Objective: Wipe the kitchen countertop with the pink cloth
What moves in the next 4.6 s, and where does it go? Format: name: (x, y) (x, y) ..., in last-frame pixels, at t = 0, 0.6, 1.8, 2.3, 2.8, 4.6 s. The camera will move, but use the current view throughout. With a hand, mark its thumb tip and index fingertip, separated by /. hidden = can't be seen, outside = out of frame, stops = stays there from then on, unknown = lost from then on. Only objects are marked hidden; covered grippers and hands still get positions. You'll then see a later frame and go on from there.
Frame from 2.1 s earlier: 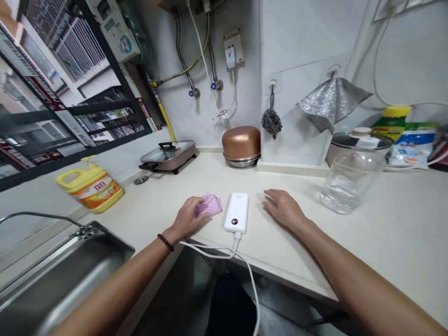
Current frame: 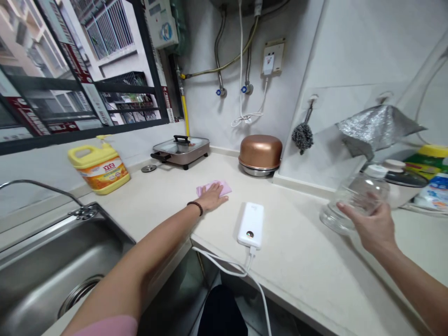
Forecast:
pink cloth: (214, 190) (209, 190) (209, 170) (248, 188) (178, 179) (148, 190)
clear plastic water bottle: (356, 201) (397, 212) stops
left hand: (228, 198)/(223, 187) (223, 195)/(216, 186) (220, 174)/(220, 170) (249, 192)/(256, 187) (185, 182)/(186, 177) (156, 190)/(156, 185)

